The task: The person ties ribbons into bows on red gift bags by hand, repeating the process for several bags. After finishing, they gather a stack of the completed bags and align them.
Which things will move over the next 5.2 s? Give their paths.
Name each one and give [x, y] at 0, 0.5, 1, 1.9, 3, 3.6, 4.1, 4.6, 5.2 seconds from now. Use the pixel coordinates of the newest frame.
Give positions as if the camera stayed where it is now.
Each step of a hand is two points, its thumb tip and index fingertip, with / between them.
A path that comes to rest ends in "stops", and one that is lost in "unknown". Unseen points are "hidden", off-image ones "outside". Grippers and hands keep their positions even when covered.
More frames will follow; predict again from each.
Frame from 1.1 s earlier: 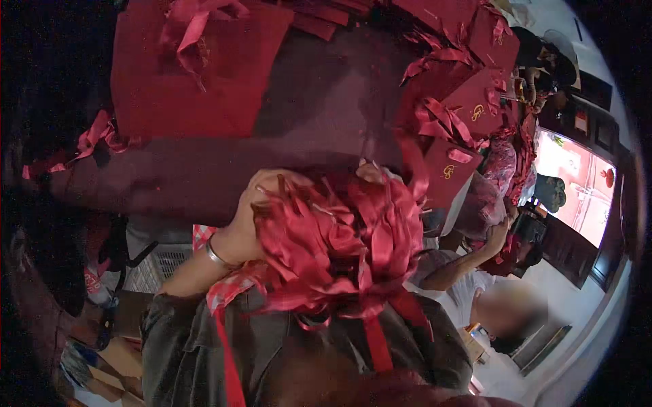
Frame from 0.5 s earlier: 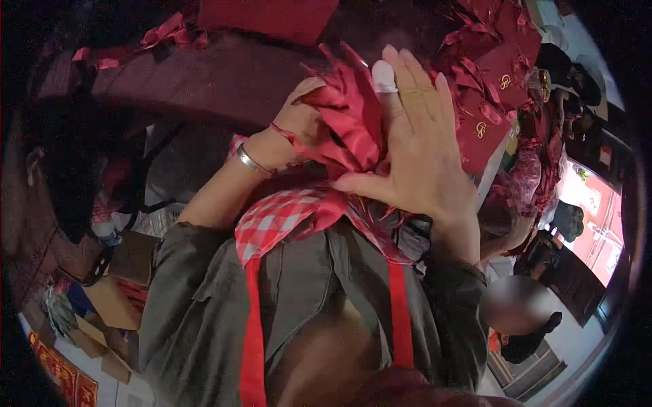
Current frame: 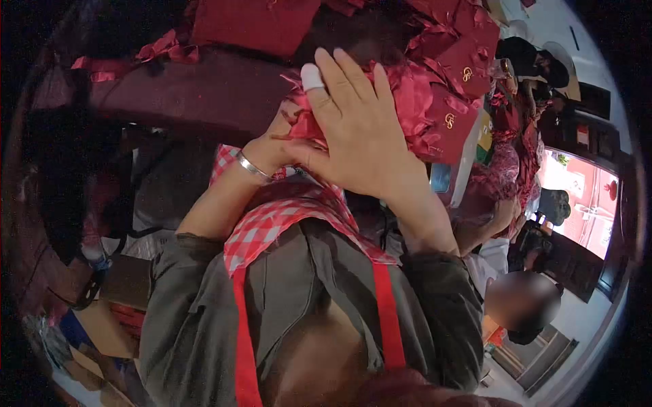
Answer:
stack of red gift bags with ribbons: [359, 110] [355, 123] [357, 118] [350, 111] [356, 97] [353, 102] [368, 120] [366, 122] [345, 123]
left hand: [333, 144]/[345, 114] [323, 134]/[330, 102] [315, 136]/[327, 114] [311, 134]/[316, 92] [348, 170]/[376, 149] [259, 49]/[253, 35] [340, 137]/[388, 94] [335, 133]/[375, 91] [323, 139]/[322, 69]
right hand: [297, 152]/[315, 76] [490, 166]/[486, 108] [471, 144]/[440, 77] [371, 167]/[413, 127] [384, 139]/[416, 89] [383, 141]/[409, 94] [379, 151]/[416, 93] [352, 154]/[418, 107] [352, 155]/[398, 106]

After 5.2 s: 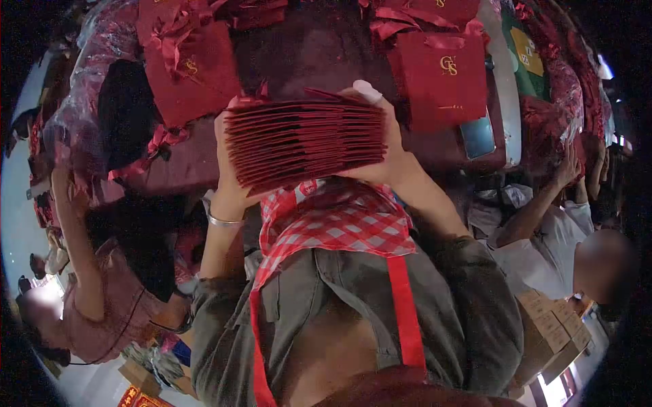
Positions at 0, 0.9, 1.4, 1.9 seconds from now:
stack of red gift bags with ribbons: [306, 140] [309, 129] [313, 123] [312, 121]
left hand: [302, 161]/[254, 104] [283, 163]/[272, 80] [281, 163]/[266, 77] [283, 163]/[266, 77]
right hand: [328, 168]/[353, 90] [324, 157]/[345, 87] [359, 192]/[398, 126] [364, 223]/[399, 132]

